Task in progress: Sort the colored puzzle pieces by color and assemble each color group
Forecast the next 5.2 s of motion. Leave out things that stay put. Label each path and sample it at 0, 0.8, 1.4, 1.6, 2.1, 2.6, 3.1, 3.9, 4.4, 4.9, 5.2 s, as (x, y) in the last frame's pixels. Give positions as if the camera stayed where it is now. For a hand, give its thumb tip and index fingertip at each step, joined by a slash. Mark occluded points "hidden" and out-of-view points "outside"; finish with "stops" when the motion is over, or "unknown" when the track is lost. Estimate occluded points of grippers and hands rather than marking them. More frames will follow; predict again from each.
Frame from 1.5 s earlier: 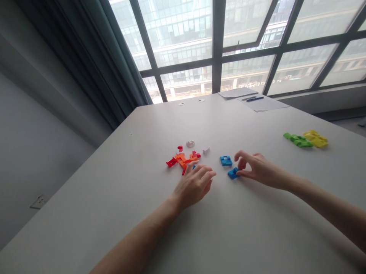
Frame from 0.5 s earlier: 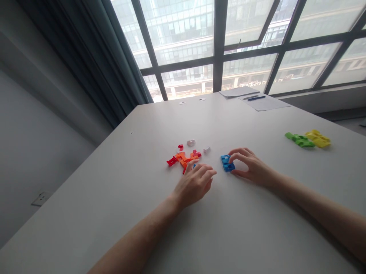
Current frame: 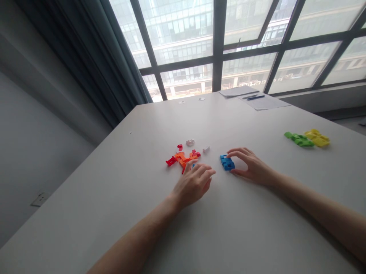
small notched blue puzzle piece: (194, 165) (194, 165) (194, 165) (200, 167) (202, 166) (215, 176) (218, 176) (224, 148) (226, 152) stops
left hand: (209, 178)/(216, 175) (209, 178)/(215, 175) (197, 171)/(196, 163) (199, 171)/(196, 165) (201, 171)/(202, 164) (213, 180)/(214, 172) (216, 184)/(216, 173) (214, 164)/(218, 155) (221, 153)/(223, 147) (221, 153)/(224, 150) (221, 153)/(224, 150)
right hand: (231, 170)/(227, 159) (236, 170)/(229, 155) (241, 158)/(235, 149) (242, 155)/(236, 148) (244, 153)/(239, 148) (225, 178)/(221, 172) (226, 177)/(224, 175) (229, 146)/(228, 147) (230, 148)/(226, 149) (230, 149)/(227, 151) (230, 150)/(227, 152)

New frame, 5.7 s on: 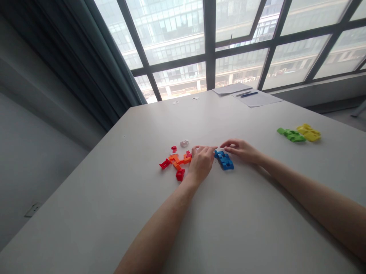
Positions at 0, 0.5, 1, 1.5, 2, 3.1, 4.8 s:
blue end puzzle piece: (228, 166) (228, 166) (228, 166) (228, 166) (228, 166) (227, 165) (272, 144)
blue puzzle piece with square hole: (224, 159) (224, 159) (224, 159) (224, 159) (224, 159) (222, 159) (267, 139)
small notched blue puzzle piece: (218, 154) (218, 154) (218, 154) (218, 154) (218, 154) (217, 155) (261, 136)
left hand: (214, 153)/(218, 149) (208, 148)/(213, 142) (192, 187)/(201, 184) (194, 193)/(203, 191) stops
right hand: (224, 149)/(221, 149) (228, 144)/(224, 144) (235, 153)/(229, 150) (234, 154)/(228, 151) (235, 154)/(228, 150) (228, 170)/(216, 150) (275, 147)/(259, 131)

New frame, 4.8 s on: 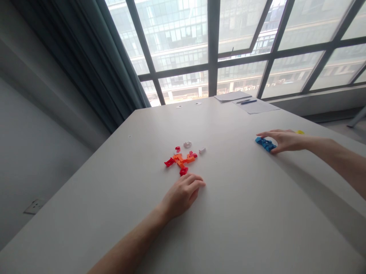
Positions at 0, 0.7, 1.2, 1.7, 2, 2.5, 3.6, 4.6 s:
blue end puzzle piece: (269, 147) (273, 146) (276, 144) stops
rounded red puzzle piece: (184, 171) (184, 171) (184, 171) (183, 172) (183, 172) (183, 173) (191, 174) (200, 181)
left hand: (198, 188)/(206, 188) (198, 187)/(206, 188) (198, 188)/(206, 188) (191, 184)/(201, 181) (185, 179)/(190, 166) (184, 175)/(183, 169) (190, 178)/(191, 167) (198, 187)/(198, 179)

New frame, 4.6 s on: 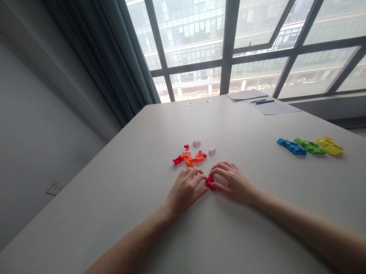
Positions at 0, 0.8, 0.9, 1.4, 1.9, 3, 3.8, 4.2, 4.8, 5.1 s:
rounded red puzzle piece: (210, 183) (213, 178) (213, 178) (213, 181) (214, 184) (210, 181) (219, 164) (230, 157) (232, 160) (232, 160)
left hand: (206, 188)/(207, 180) (205, 183)/(206, 180) (204, 182)/(206, 180) (208, 186)/(209, 184) (209, 188)/(208, 187) (209, 187)/(206, 181) (204, 182)/(202, 172) (202, 181)/(203, 176) (200, 179)/(202, 175) (188, 171)/(191, 161)
right hand: (212, 183)/(211, 180) (212, 182)/(209, 173) (212, 183)/(209, 175) (211, 188)/(212, 179) (210, 194)/(214, 183) (213, 184)/(212, 180) (223, 167)/(220, 163) (233, 159)/(231, 155) (233, 156)/(229, 154) (234, 154)/(230, 154)

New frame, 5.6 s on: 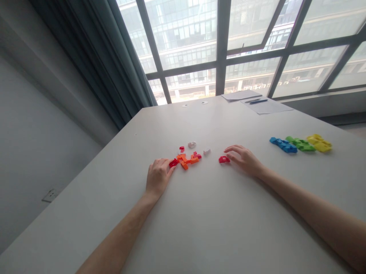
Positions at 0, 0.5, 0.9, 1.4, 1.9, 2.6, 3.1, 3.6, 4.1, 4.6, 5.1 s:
red puzzle piece with rectangular hole: (173, 163) (187, 163) (211, 164) (213, 170) (214, 166) (216, 165) (224, 164) stops
left hand: (175, 166)/(175, 162) (189, 168)/(188, 161) (210, 164)/(211, 165) (210, 166)/(212, 168) (214, 170)/(212, 165) (210, 169)/(211, 164) (207, 168)/(210, 164) (207, 168)/(211, 165) (207, 168)/(211, 166) (207, 168)/(211, 165) (202, 167)/(205, 158)
right hand: (228, 154)/(225, 155) (226, 157)/(221, 152) (219, 171)/(216, 157) (218, 173)/(215, 167) (219, 170)/(216, 165) (221, 166)/(221, 164) (230, 166)/(228, 163) (231, 167)/(228, 161) (225, 167)/(220, 158) (225, 168)/(219, 157) (227, 164)/(220, 154)

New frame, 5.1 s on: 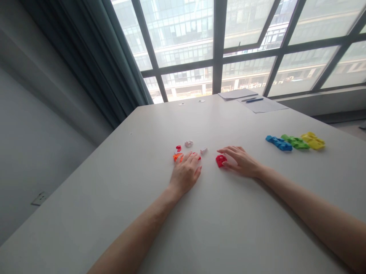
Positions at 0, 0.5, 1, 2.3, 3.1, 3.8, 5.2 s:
red T-shaped puzzle piece: (199, 158) (198, 160) (201, 162) (210, 169) (210, 169) (227, 168) (227, 167)
left hand: (199, 167)/(202, 157) (191, 162)/(196, 157) (199, 165)/(198, 163) (210, 174)/(209, 164) (210, 173)/(204, 170) (207, 171)/(206, 169) (214, 186)/(216, 179)
right hand: (224, 163)/(217, 153) (224, 162)/(217, 153) (223, 161)/(218, 153) (217, 166)/(214, 167) (214, 172)/(212, 167) (234, 171)/(229, 166) (232, 172)/(228, 164)

